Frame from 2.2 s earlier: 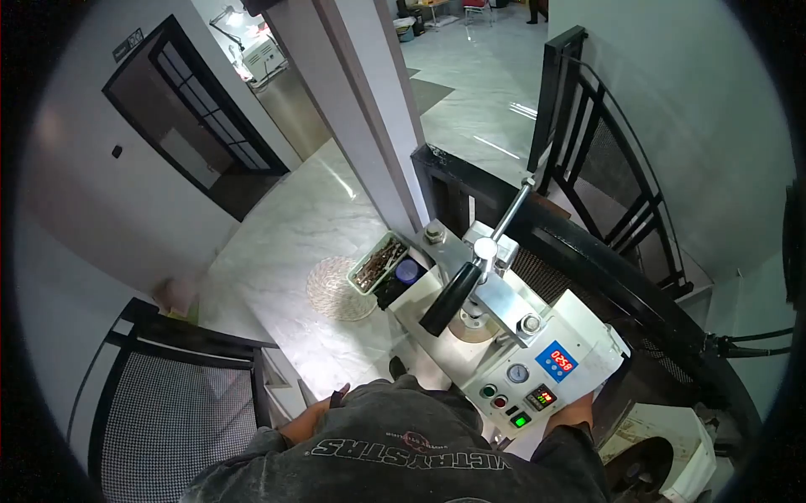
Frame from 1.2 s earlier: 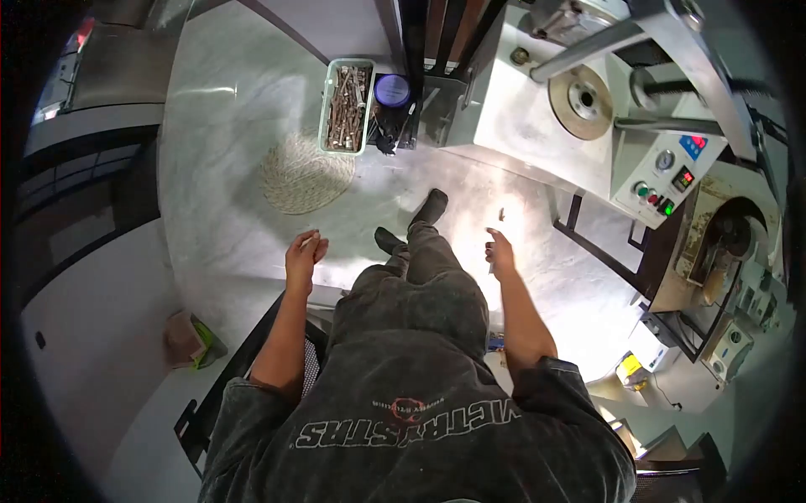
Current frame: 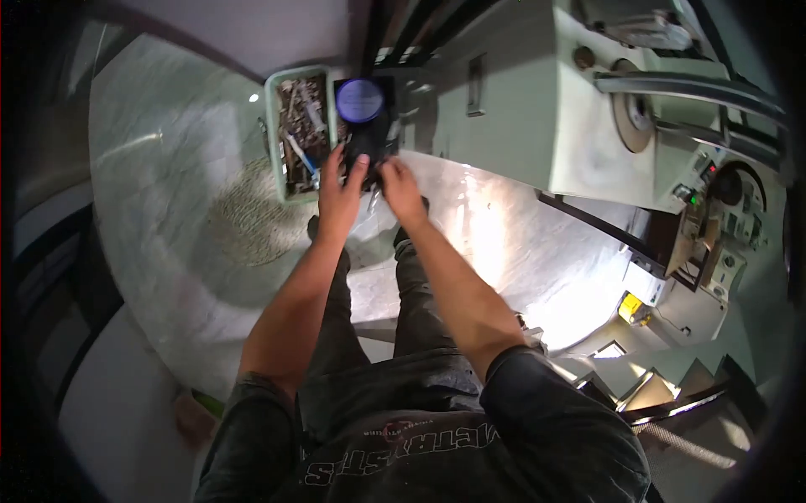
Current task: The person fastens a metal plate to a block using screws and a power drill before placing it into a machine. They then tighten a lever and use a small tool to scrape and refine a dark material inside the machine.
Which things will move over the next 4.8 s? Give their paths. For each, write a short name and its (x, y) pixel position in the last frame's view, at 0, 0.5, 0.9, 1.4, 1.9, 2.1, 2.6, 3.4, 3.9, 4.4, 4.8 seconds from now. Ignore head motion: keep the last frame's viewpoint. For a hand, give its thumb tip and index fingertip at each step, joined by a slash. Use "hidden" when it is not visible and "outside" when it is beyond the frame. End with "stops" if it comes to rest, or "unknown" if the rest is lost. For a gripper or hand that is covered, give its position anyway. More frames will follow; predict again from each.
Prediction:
black cloth rag: (364, 151) (372, 267) (313, 352) (348, 383) (321, 371) (268, 392) (463, 401) (340, 326) (337, 361) (331, 370) (330, 369)
wood-handled metal wax knife: hidden hidden hidden (313, 213) (258, 279) (241, 376) (583, 408) (724, 170) hidden hidden hidden
left hand: (358, 156)/(348, 147) (354, 214)/(366, 212) (289, 336)/(301, 340) (344, 372)/(349, 373) (316, 366)/(316, 361) (255, 401)/(258, 388) (519, 421)/(493, 409) (345, 284)/(337, 283) (333, 323)/(334, 328) (325, 336)/(327, 341) (325, 335)/(326, 338)
right hand: (379, 161)/(377, 167) (442, 215)/(411, 227) (425, 237)/(420, 243) (325, 223)/(331, 214) (262, 284)/(261, 278) (245, 367)/(236, 347) (634, 362)/(606, 364) (724, 178)/(717, 164) (664, 131)/(662, 132) (655, 127)/(653, 118) (652, 132)/(651, 125)

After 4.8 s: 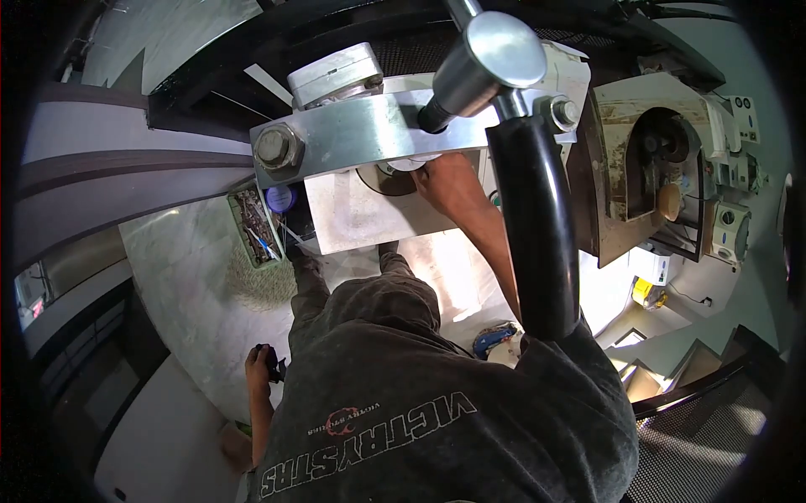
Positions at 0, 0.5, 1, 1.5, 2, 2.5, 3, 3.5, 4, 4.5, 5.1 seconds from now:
black cloth rag: (271, 363) (274, 362) (274, 362) (278, 365) (275, 364) (276, 282) (272, 256) (238, 248) (275, 244) (284, 257) (162, 257)
wood-handled metal wax knife: hidden hidden (445, 175) (431, 183) (417, 192) (401, 202) (309, 275) (336, 282) (324, 264) (342, 287) (440, 241)
left hand: (265, 344)/(269, 347) (266, 343)/(270, 346) (267, 343)/(271, 346) (269, 346)/(272, 349) (262, 344)/(271, 350) (257, 287)/(266, 250) (247, 268)/(252, 247) (228, 264)/(234, 246) (258, 267)/(260, 238) (256, 266)/(269, 248) (157, 270)/(164, 252)
right hand: (416, 167)/(420, 159) (418, 155)/(417, 148) (474, 168)/(455, 173) (424, 163)/(420, 157) (433, 155)/(428, 167) (449, 195)/(420, 193) (340, 294)/(325, 273) (358, 295)/(345, 271) (359, 272)/(336, 255) (356, 292)/(341, 274) (452, 262)/(452, 243)

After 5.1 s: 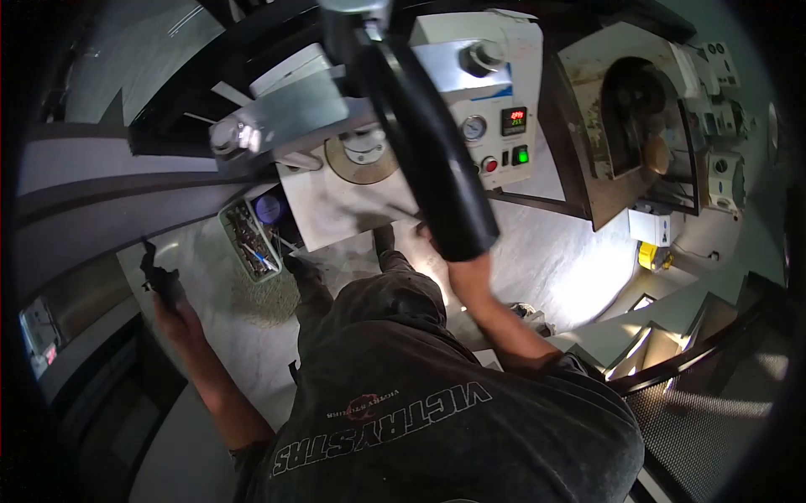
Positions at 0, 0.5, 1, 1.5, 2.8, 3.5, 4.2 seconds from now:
black cloth rag: (160, 277) (220, 306) (220, 306) (223, 307) (225, 306) (225, 307) (242, 293)
wood-handled metal wax knife: (411, 215) hidden hidden hidden hidden (410, 153) (412, 159)
left hand: (156, 289)/(161, 272) (207, 310)/(214, 299) (206, 307)/(214, 297) (209, 310)/(218, 301) (210, 308)/(219, 298) (210, 311)/(217, 298) (230, 303)/(234, 290)
right hand: (426, 234)/(423, 216) (382, 151)/(390, 143) (381, 146)/(387, 139) (380, 147)/(385, 139) (380, 152)/(379, 131) (433, 142)/(421, 148) (433, 146)/(418, 154)

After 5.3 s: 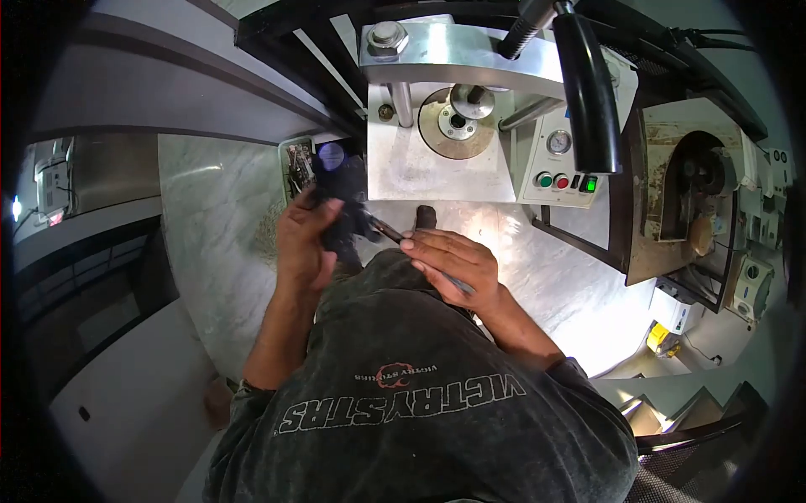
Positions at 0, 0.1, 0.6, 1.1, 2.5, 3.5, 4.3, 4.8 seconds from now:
black cloth rag: (340, 211) (239, 180) (256, 219) (253, 230) (254, 226) (255, 233) (311, 204) (359, 217)
wood-handled metal wax knife: (404, 241) (442, 234) (486, 166) (502, 129) hidden hidden (469, 168) (427, 219)
left hand: (307, 197)/(312, 182) (228, 192)/(238, 175) (237, 221)/(246, 209) (237, 234)/(244, 224) (238, 226)/(246, 221) (238, 232)/(247, 225) (306, 216)/(298, 196) (355, 237)/(345, 204)
right hand: (426, 257)/(417, 239) (454, 252)/(451, 230) (501, 172)/(496, 162) (503, 129)/(507, 119) (489, 126)/(489, 125) (473, 125)/(472, 107) (499, 157)/(479, 163) (455, 216)/(431, 209)

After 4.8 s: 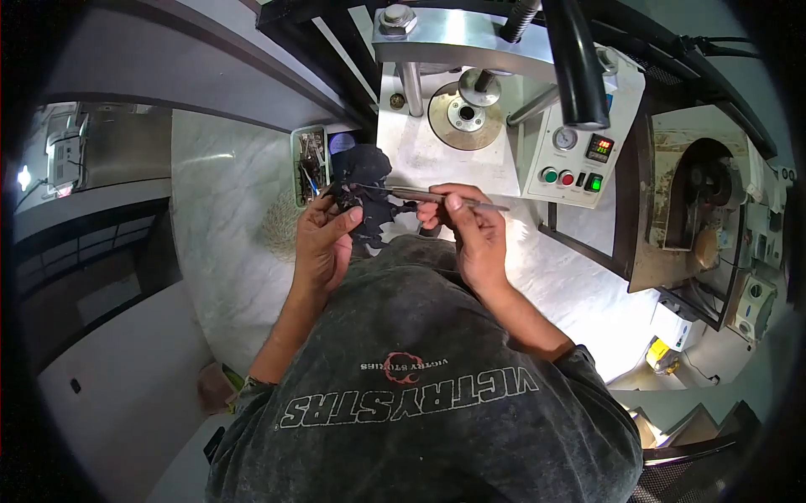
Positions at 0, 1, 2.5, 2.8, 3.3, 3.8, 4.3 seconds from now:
black cloth rag: (363, 191) (275, 176) (266, 220) (274, 228) (270, 215) (279, 218) (278, 215)
wood-handled metal wax knife: (428, 196) (453, 239) (495, 150) hidden hidden hidden (508, 128)
left hand: (357, 210)/(350, 179) (269, 185)/(279, 172) (253, 227)/(260, 218) (263, 233)/(270, 225) (257, 222)/(262, 217) (267, 225)/(269, 222) (265, 220)/(268, 216)
right hand: (456, 194)/(434, 187) (466, 243)/(462, 231) (496, 153)/(504, 142) (486, 119)/(491, 114) (483, 123)/(485, 118) (478, 121)/(477, 105) (530, 125)/(516, 127)

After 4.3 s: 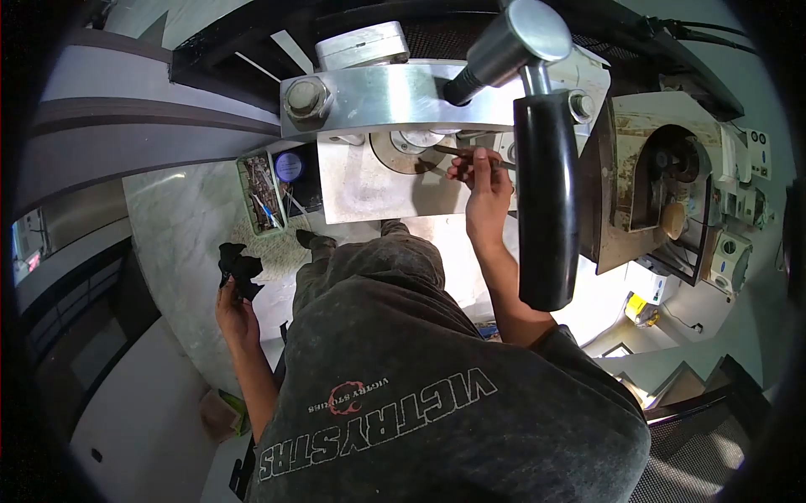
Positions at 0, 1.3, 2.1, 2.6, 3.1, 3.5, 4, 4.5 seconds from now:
black cloth rag: (239, 270) (306, 232) (309, 240) (309, 241) (197, 242) (292, 220) (303, 215) (294, 256)
wood-handled metal wax knife: (458, 152) (407, 198) (377, 274) (357, 286) (394, 244) (374, 250) (356, 268) (319, 279)
left hand: (229, 278)/(231, 274) (290, 255)/(273, 225) (303, 267)/(304, 237) (296, 272)/(293, 239) (181, 268)/(185, 247) (271, 269)/(257, 234) (295, 268)/(272, 229) (270, 283)/(254, 250)
right hand: (482, 149)/(467, 148) (444, 183)/(416, 185) (389, 281)/(378, 266) (370, 296)/(357, 282) (424, 240)/(407, 238) (410, 238)/(387, 255) (385, 261)/(372, 259) (338, 270)/(333, 272)

